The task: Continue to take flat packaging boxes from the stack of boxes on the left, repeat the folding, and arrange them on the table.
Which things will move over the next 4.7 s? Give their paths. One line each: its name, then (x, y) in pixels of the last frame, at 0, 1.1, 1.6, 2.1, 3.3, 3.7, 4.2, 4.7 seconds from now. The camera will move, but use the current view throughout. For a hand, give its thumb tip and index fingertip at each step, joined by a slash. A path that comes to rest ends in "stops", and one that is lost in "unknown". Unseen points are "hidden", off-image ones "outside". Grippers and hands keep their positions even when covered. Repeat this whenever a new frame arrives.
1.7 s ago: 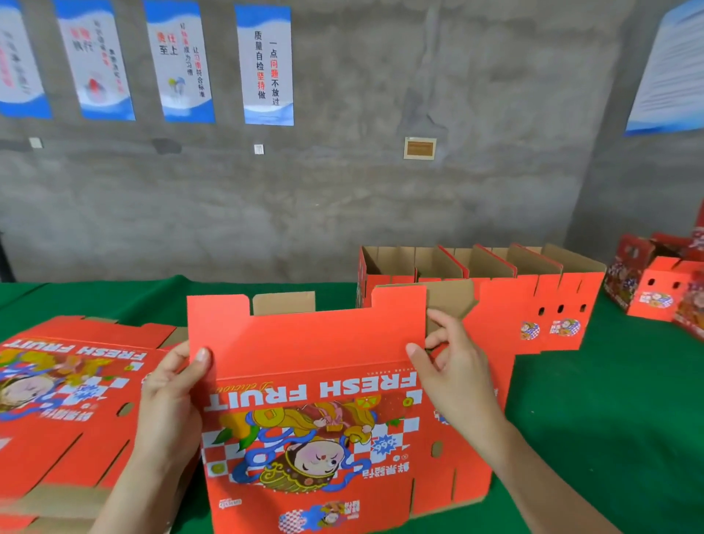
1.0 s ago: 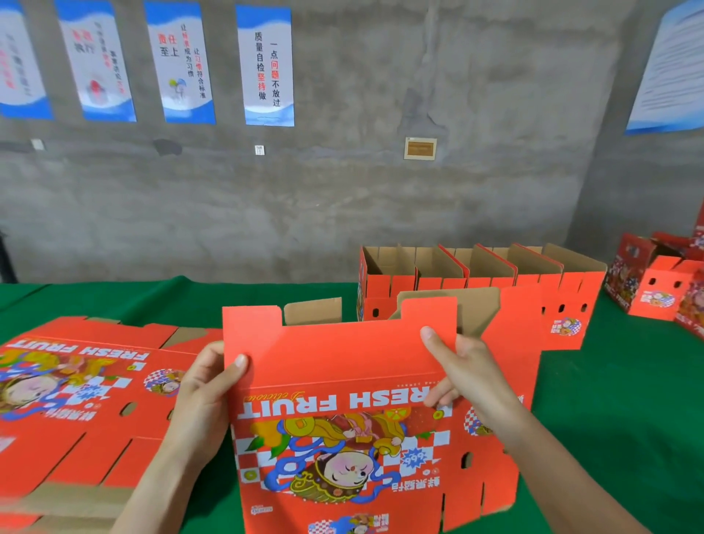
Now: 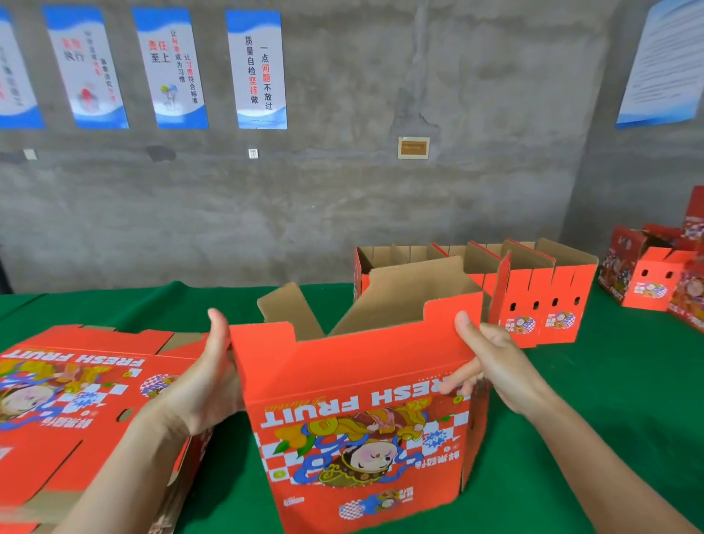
red fruit packaging box: (363, 407) (365, 442) (361, 442) (357, 443) (359, 455) stops
left hand: (225, 304)/(295, 331) (264, 394)/(269, 349) (311, 385)/(318, 344) (317, 380)/(318, 327) (329, 380)/(313, 343) (332, 394)/(313, 355) (327, 375)/(311, 341) (304, 370)/(284, 344)
right hand: (454, 316)/(440, 337) (436, 383)/(457, 326) (436, 378)/(430, 323) (431, 387)/(422, 314) (404, 384)/(401, 382) (400, 395)/(403, 389) (401, 374)/(405, 378) (447, 351)/(437, 347)

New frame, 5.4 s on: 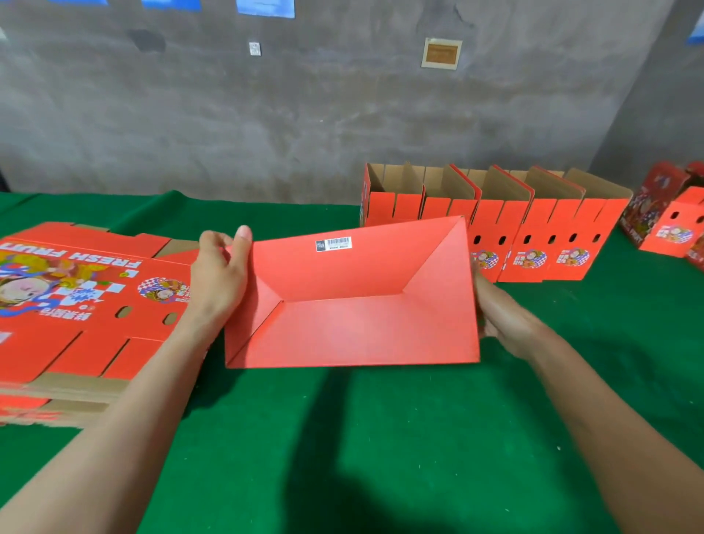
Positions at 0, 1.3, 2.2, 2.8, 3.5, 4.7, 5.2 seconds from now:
red fruit packaging box: (354, 297) (333, 283) (326, 215) (345, 208) (388, 212) (392, 201) (392, 201)
red fruit packaging box: (83, 303) (83, 303) (83, 303) (83, 303) (83, 303) (141, 336) (310, 320)
left hand: (240, 226)/(232, 246) (315, 280)/(299, 248) (231, 269)/(224, 253) (218, 257)/(218, 252) (218, 258)/(219, 253) (206, 302)/(212, 309) (197, 294)/(181, 279)
right hand: (465, 254)/(438, 270) (347, 394)/(320, 342) (338, 286)/(318, 246) (358, 259)/(334, 227) (389, 262)/(379, 230) (264, 324)/(257, 322) (421, 321)/(415, 312)

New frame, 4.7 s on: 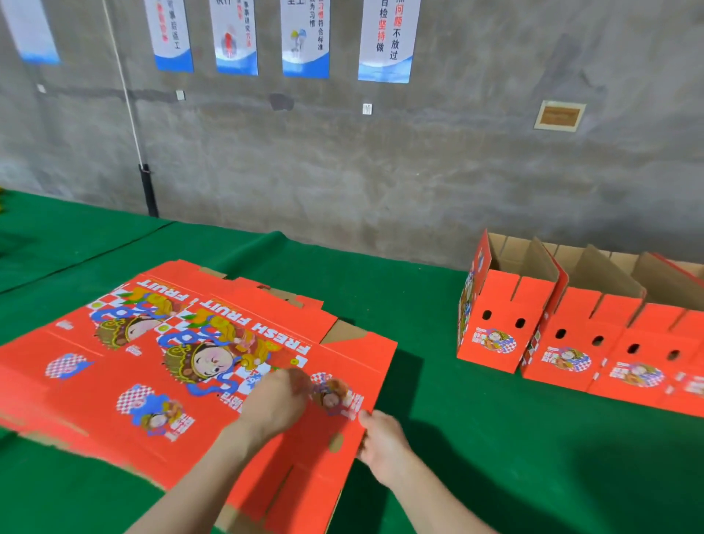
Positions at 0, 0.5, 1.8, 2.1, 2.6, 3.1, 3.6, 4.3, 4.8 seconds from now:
red fruit packaging box: (225, 380) (395, 405) (446, 523) (448, 525) outside (476, 533) outside (475, 529) (462, 526)
left hand: (301, 381)/(304, 389) (297, 377)/(283, 355) (360, 443)/(374, 422) (356, 397)/(361, 456) unknown
right hand: (355, 415)/(347, 412) (567, 476)/(556, 455) (668, 505)/(652, 527) outside outside outside outside (569, 525)/(568, 430) outside/(692, 458)

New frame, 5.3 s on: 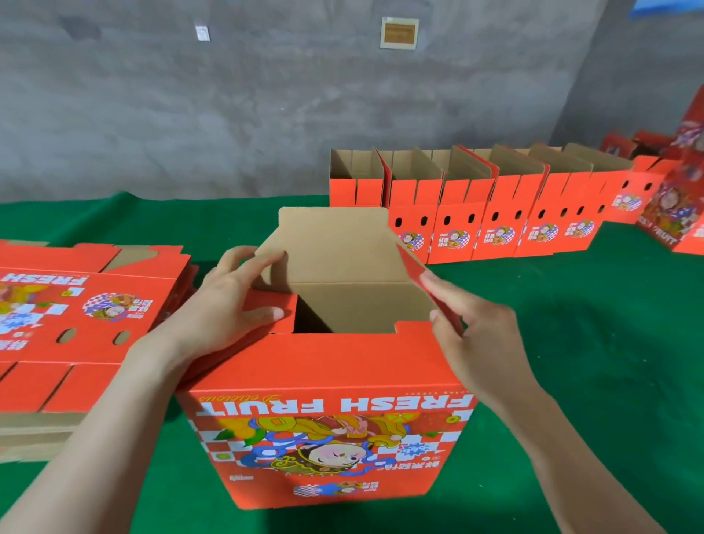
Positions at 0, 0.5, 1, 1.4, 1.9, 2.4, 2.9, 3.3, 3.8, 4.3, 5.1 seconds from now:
red fruit packaging box: (333, 374) (328, 376) (320, 397) (328, 399) (331, 399) (335, 402) (338, 402) (334, 400) (329, 398) (308, 337) (338, 300)
left hand: (279, 312)/(285, 252) (280, 315)/(283, 231) (300, 318)/(280, 310) (299, 339)/(287, 272) (301, 348)/(286, 284) (300, 327)/(287, 277) (302, 326)/(292, 276) (287, 293)/(285, 269) (265, 306)/(246, 286) (213, 228)/(187, 232) (186, 261)/(198, 262)
right hand: (437, 314)/(417, 275) (401, 322)/(420, 343) (410, 320)/(409, 326) (369, 329)/(364, 321) (374, 325)/(375, 321) (373, 323)/(383, 315) (379, 322)/(386, 317) (372, 303)/(358, 277) (440, 309)/(441, 322) (433, 298)/(410, 319) (415, 308)/(439, 294)

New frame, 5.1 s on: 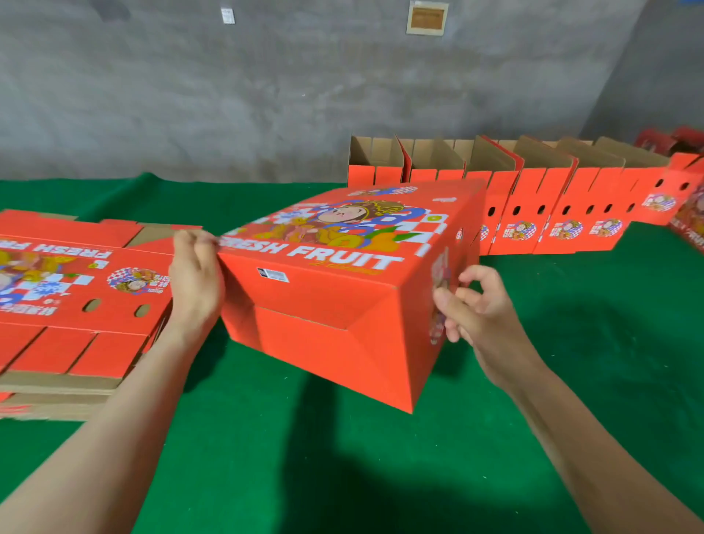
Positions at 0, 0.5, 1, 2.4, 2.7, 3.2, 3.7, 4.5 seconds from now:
red fruit packaging box: (352, 281) (326, 287) (292, 274) (315, 181) (340, 186) (362, 175) stops
red fruit packaging box: (75, 292) (75, 292) (75, 292) (75, 292) (75, 292) (75, 292) (40, 318) (276, 293)
left hand: (205, 237)/(217, 239) (311, 248)/(283, 230) (283, 269)/(282, 247) (200, 247)/(195, 237) (201, 250)/(197, 236) (196, 253)/(195, 243) (146, 296)/(131, 275) (181, 233)/(123, 203)
right hand: (428, 294)/(455, 282) (328, 388)/(330, 356) (314, 395)/(297, 342) (343, 235)/(315, 206) (368, 235)/(343, 208) (313, 237)/(329, 222) (172, 296)/(176, 309) (382, 258)/(387, 245)

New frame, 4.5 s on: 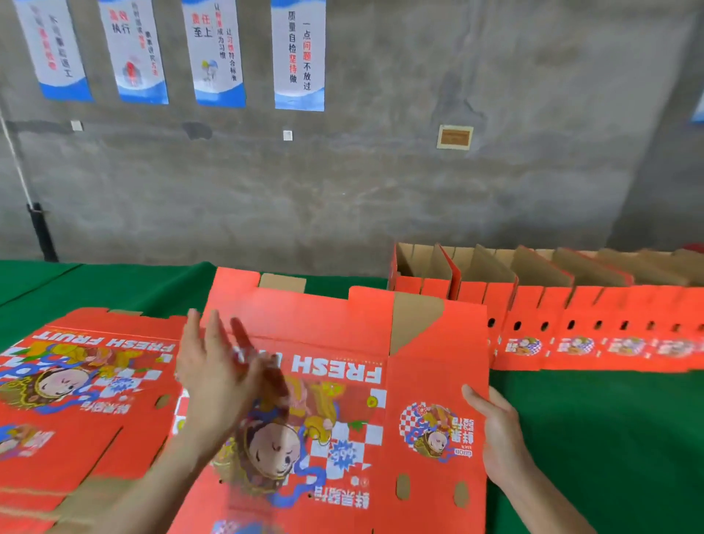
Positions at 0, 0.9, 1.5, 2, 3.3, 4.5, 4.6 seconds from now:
red fruit packaging box: (336, 413) (412, 443) (404, 471) (404, 470) (431, 515) (428, 508) (431, 509)
left hand: (262, 355)/(213, 323) (309, 379)/(309, 377) (299, 386)/(292, 393) (259, 349)/(330, 370) (332, 454)/(313, 405) (333, 463)/(349, 386) (337, 466)/(366, 396)
right hand: (459, 390)/(462, 374) (501, 397)/(513, 370) (477, 407)/(475, 399) (521, 378)/(518, 406) (562, 473)/(575, 476) (495, 462)/(475, 390) (483, 449)/(465, 370)

